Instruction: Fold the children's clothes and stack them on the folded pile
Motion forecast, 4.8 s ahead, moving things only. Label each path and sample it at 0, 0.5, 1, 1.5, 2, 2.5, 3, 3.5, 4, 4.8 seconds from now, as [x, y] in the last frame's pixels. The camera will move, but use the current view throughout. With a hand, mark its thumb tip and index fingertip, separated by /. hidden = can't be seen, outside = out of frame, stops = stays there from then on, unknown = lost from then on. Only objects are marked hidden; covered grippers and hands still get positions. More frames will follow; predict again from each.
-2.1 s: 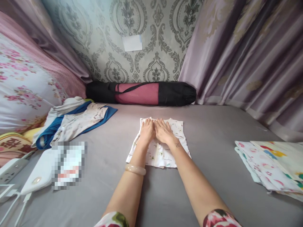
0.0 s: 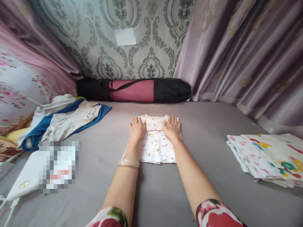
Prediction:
white patterned baby shirt: [154, 139] [155, 138] [155, 138] [157, 140] [159, 142] [156, 140] [156, 140] [157, 141] [156, 140] [158, 129]
left hand: [145, 123]/[140, 119] [152, 125]/[153, 121] [153, 126]/[153, 122] [153, 128]/[152, 124] [155, 158]/[158, 150] [137, 146]/[138, 141] [131, 146]/[128, 139] [134, 150]/[135, 147] [129, 153]/[135, 145] [140, 126]/[144, 122]
right hand: [165, 121]/[170, 118] [155, 127]/[154, 120] [158, 138]/[157, 128] [161, 164]/[154, 152] [163, 166]/[154, 160] [179, 148]/[176, 139] [183, 149]/[185, 151] [180, 154]/[177, 152] [186, 154]/[176, 148] [179, 135]/[168, 125]

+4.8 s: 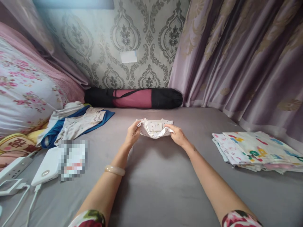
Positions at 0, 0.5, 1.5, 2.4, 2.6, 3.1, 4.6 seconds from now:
left hand: [140, 126]/[143, 123] [139, 123]/[142, 121] [137, 122]/[137, 122] [146, 121]/[146, 122] [152, 125]/[154, 126] [153, 126]/[152, 121] [144, 124]/[139, 121]
right hand: [172, 133]/[163, 125] [168, 123]/[165, 119] [174, 123]/[174, 122] [164, 121]/[161, 122] [156, 125]/[153, 125] [156, 126]/[154, 121] unknown

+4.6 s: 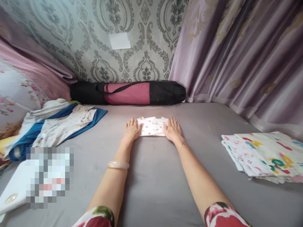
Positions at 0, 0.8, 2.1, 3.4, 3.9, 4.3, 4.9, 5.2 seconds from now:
left hand: [141, 124]/[136, 120] [145, 125]/[142, 120] [136, 118]/[138, 115] [124, 118]/[126, 117] stops

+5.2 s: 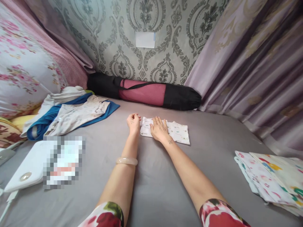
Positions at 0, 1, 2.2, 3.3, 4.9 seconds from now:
white patterned baby shirt: [165, 131] [166, 131] [165, 130] [164, 129] [171, 121]
left hand: [136, 115]/[139, 114] [144, 116]/[146, 116] [155, 121]/[157, 122] [150, 123]/[151, 120] [148, 117]/[149, 115]
right hand: [151, 125]/[154, 119] [161, 128]/[164, 122] [171, 126]/[173, 122] [179, 127]/[180, 124] [193, 123]/[190, 120]

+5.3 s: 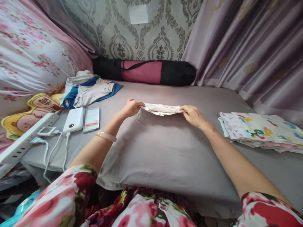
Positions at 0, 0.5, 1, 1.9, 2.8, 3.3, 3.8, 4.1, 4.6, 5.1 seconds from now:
left hand: [139, 107]/[145, 107] [135, 116]/[143, 116] [160, 111]/[159, 106] [158, 111]/[154, 106] [150, 109]/[147, 105] [146, 109]/[148, 105] [144, 107]/[147, 105] [143, 107]/[146, 104] stops
right hand: [184, 113]/[178, 111] [183, 121]/[176, 121] [162, 112]/[161, 106] [164, 112]/[164, 107] unknown

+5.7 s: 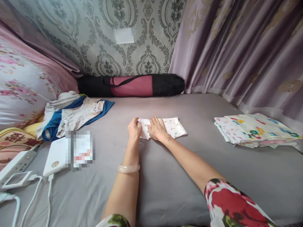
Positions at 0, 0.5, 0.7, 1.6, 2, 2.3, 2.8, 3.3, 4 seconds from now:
left hand: [137, 122]/[139, 118] [136, 122]/[138, 118] [134, 122]/[137, 118] [131, 123]/[133, 117] [132, 122]/[134, 117] [135, 122]/[137, 118] [138, 122]/[141, 119] [139, 122]/[141, 120] [136, 124]/[134, 123]
right hand: [148, 125]/[150, 119] [146, 125]/[148, 119] [142, 125]/[144, 119] [135, 127]/[138, 119] [135, 129]/[137, 120] [149, 123]/[149, 117] [153, 125]/[154, 118] [162, 124]/[162, 117] [170, 123]/[168, 117]

